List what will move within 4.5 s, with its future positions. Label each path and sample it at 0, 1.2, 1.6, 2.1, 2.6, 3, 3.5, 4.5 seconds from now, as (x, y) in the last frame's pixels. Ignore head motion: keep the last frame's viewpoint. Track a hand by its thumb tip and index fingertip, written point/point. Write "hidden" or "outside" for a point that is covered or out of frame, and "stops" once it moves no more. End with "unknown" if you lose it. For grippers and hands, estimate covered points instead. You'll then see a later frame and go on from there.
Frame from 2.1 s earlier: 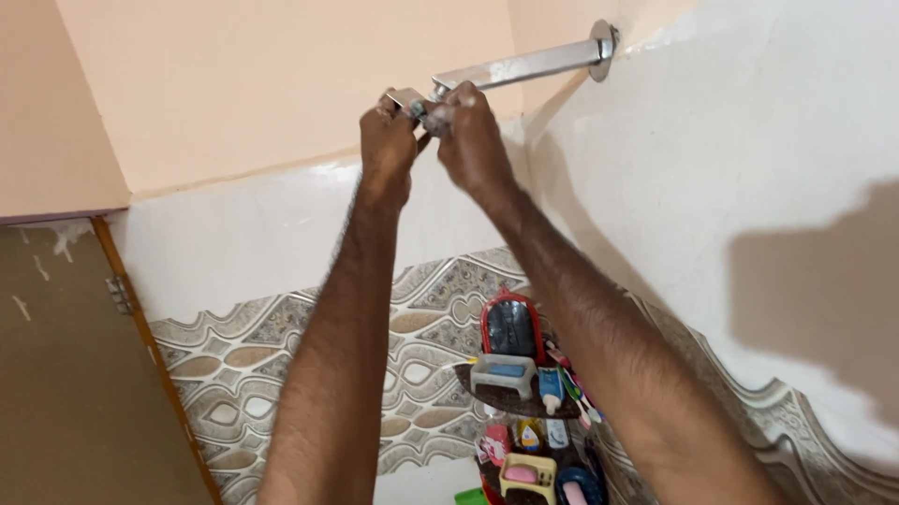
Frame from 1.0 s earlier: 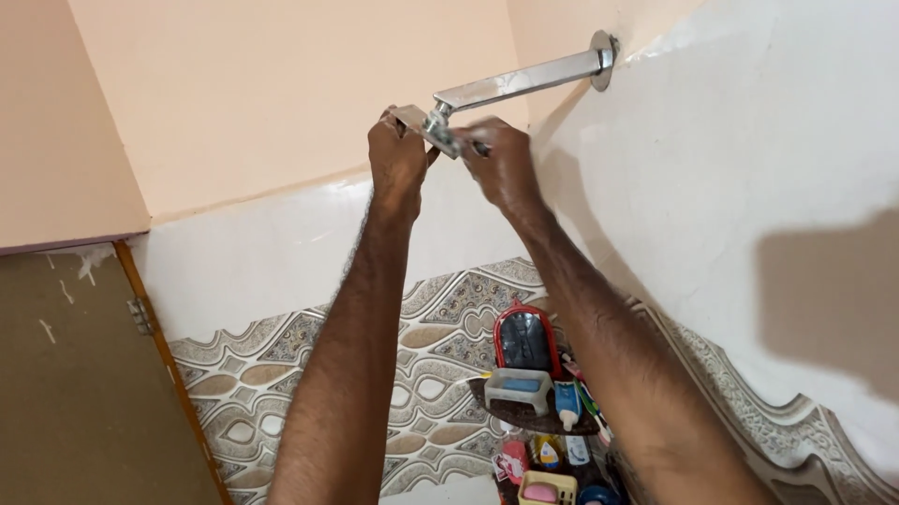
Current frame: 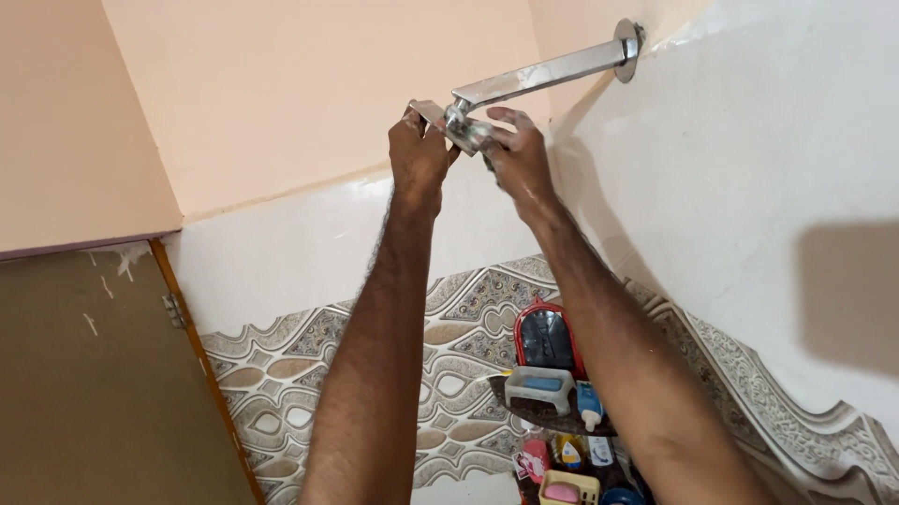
green soapy scrub pad: (479, 136) (548, 157) (561, 165) (524, 136) (496, 40) (514, 49) (499, 54) (511, 35)
square metal shower head: (442, 126) (475, 106) (439, 116) (439, 116) (446, 104) (458, 108) stops
left hand: (443, 116)/(447, 106) (509, 98)/(483, 86) (576, 177)/(552, 143) (524, 137)/(521, 124) (498, 19)/(473, 18) (521, 66)/(498, 44) (506, 73)/(500, 60) (512, 51)/(500, 33)
right hand: (475, 137)/(487, 112) (542, 140)/(546, 122) (561, 149)/(566, 141) (566, 114)/(563, 104) (519, 49)/(525, 27) (526, 62)/(538, 31) (526, 63)/(536, 32) (526, 55)/(529, 26)

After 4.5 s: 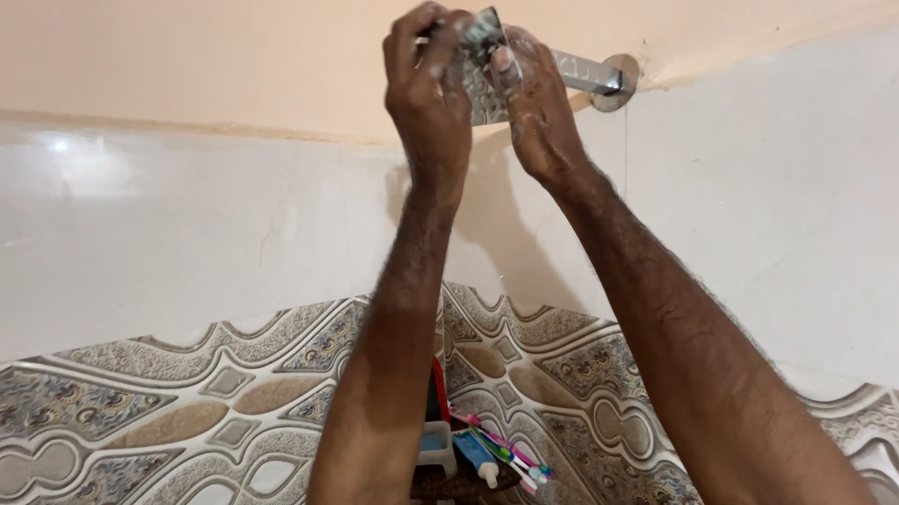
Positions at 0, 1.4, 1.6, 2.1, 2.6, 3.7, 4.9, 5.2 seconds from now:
green soapy scrub pad: (475, 31) (456, 45) (483, 38) (490, 41) (488, 63) (461, 95) (450, 35) (438, 67)
square metal shower head: (482, 70) (490, 56) (492, 55) (490, 54) (501, 63) (499, 54) (499, 46) (493, 51)
left hand: (460, 52)/(469, 18) (440, 55)/(433, 36) (483, 57)/(481, 37) (485, 65)/(490, 38) (490, 85)/(497, 68) (452, 102)/(447, 77) (434, 34)/(442, 13) (447, 61)/(440, 41)
right hand: (501, 61)/(481, 36) (509, 50)/(491, 39) (517, 42)/(493, 32) (528, 45)/(513, 21) (537, 48)/(527, 28) (525, 56)/(506, 55) (530, 47)/(518, 20) (526, 42)/(518, 18)

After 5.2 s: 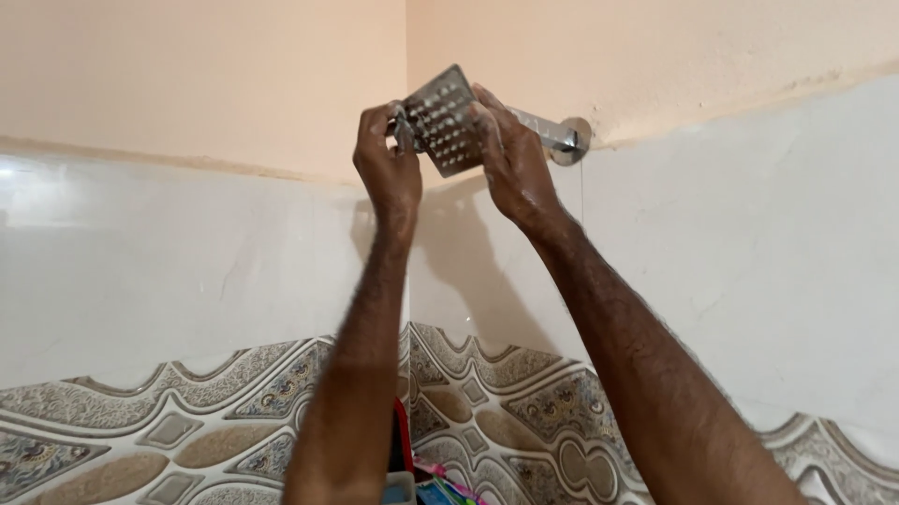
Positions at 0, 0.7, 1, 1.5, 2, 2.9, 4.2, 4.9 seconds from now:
green soapy scrub pad: (400, 123) (409, 104) (406, 107) (406, 100) (406, 99) (405, 89) (447, 111) (469, 121)
left hand: (409, 119)/(403, 101) (409, 92)/(412, 82) (401, 99)/(412, 91) (406, 105)/(407, 90) (396, 101)/(412, 99) (394, 86)/(399, 89) (449, 138)/(442, 99) (472, 142)/(478, 111)
right hand: (478, 110)/(472, 88) (479, 104)/(468, 86) (477, 101)/(460, 89) (480, 103)/(464, 92) (478, 100)/(466, 86) (476, 103)/(465, 87) (484, 111)/(463, 99) (503, 123)/(480, 111)

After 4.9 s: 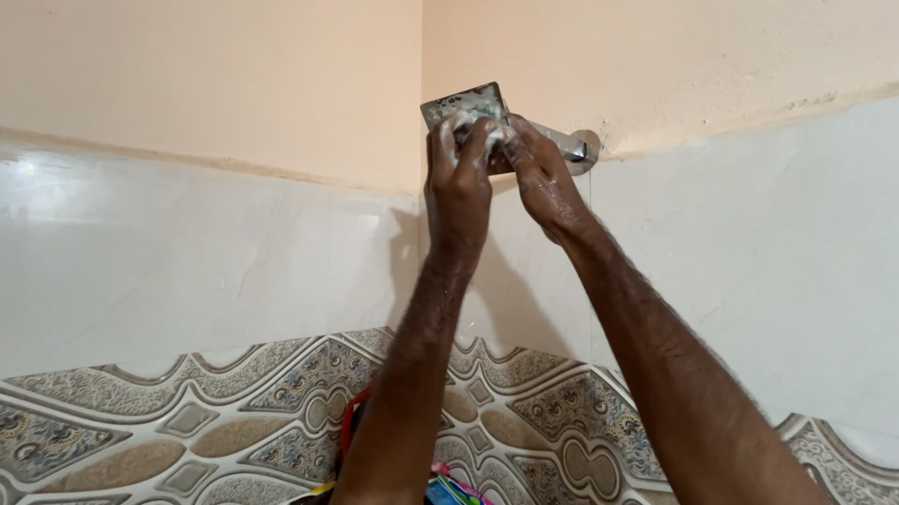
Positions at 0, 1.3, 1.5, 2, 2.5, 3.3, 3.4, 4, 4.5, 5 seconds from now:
green soapy scrub pad: (478, 128) (497, 134) (501, 130) (519, 142) (490, 174) (502, 162) (491, 161) (499, 157) (490, 118) (487, 111)
square metal shower head: (469, 129) (490, 133) (495, 125) (502, 138) (499, 126) (497, 117) stops
left hand: (479, 148)/(486, 119) (502, 148)/(508, 121) (505, 150)/(509, 122) (527, 164)/(530, 139) (502, 198)/(501, 180) (504, 172)/(492, 164) (492, 163)/(479, 154) (496, 169)/(487, 154) (482, 117)/(475, 101) (480, 110)/(475, 93)
right hand: (510, 131)/(487, 118) (523, 148)/(513, 128) (522, 144)/(509, 117) (534, 164)/(512, 137) (529, 126)/(531, 120) (537, 126)/(530, 128) (534, 123)/(529, 124) (532, 126)/(528, 133) (532, 127)/(526, 128) (536, 127)/(529, 121)

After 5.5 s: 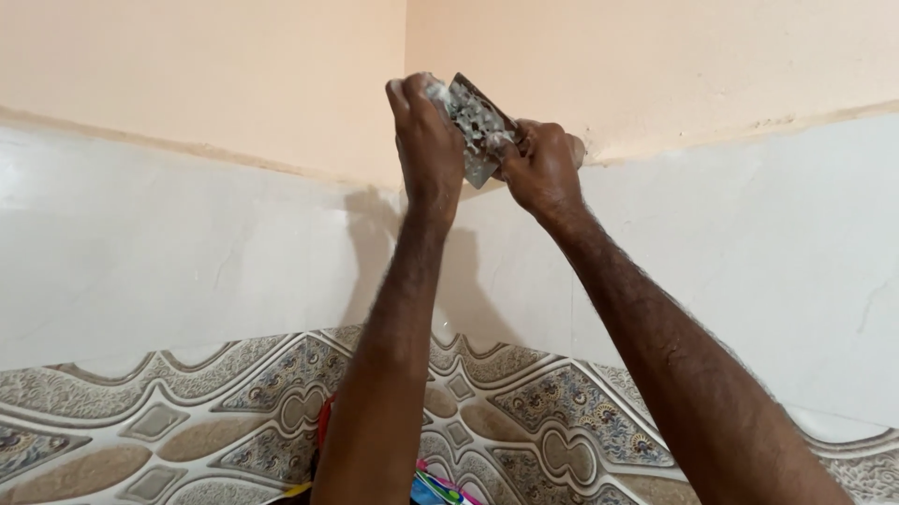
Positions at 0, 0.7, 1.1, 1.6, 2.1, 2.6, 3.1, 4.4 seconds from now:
green soapy scrub pad: (440, 95) (433, 126) (445, 89) (434, 109) (464, 82) (445, 144) (461, 170) (493, 241)
left hand: (442, 110)/(423, 79) (436, 139)/(427, 119) (438, 107)/(440, 74) (429, 122)/(422, 89) (459, 106)/(465, 78) (445, 156)/(436, 129) (460, 176)/(453, 162) (490, 244)/(486, 223)
right hand: (502, 143)/(501, 138) (507, 144)/(502, 133) (491, 159)/(484, 156) (486, 164)/(481, 160) (486, 170)/(481, 175) (494, 174)/(485, 176) (492, 170)/(490, 177) (551, 224)/(528, 224)

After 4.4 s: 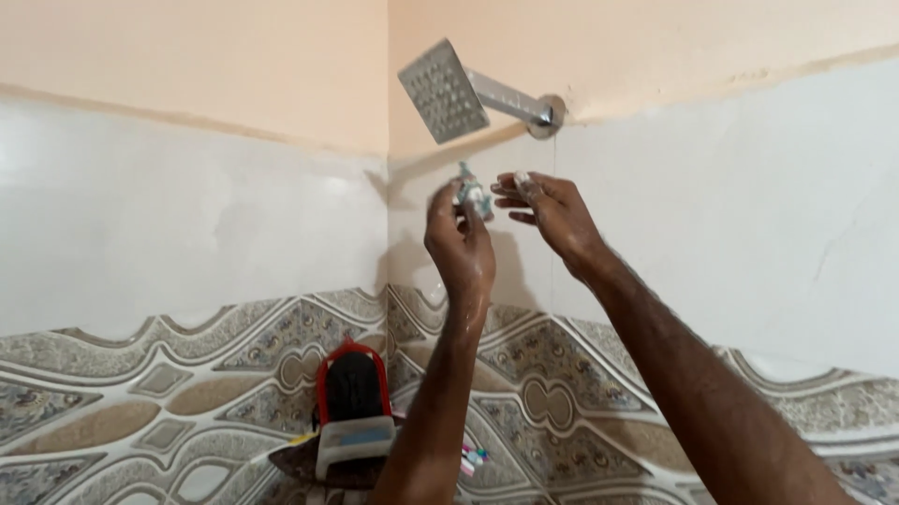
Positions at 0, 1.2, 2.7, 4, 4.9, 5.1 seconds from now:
green soapy scrub pad: (472, 195) outside (648, 286) (577, 66) (586, 91) (592, 73)
left hand: (470, 198)/(465, 179) outside (601, 261)/(608, 249) (573, 91)/(548, 69) (572, 97)/(562, 55) (570, 96)/(564, 55)
right hand: (526, 177)/(504, 180) outside (661, 296)/(660, 284) (575, 58)/(572, 53) (590, 88)/(578, 79) (598, 73)/(583, 60)

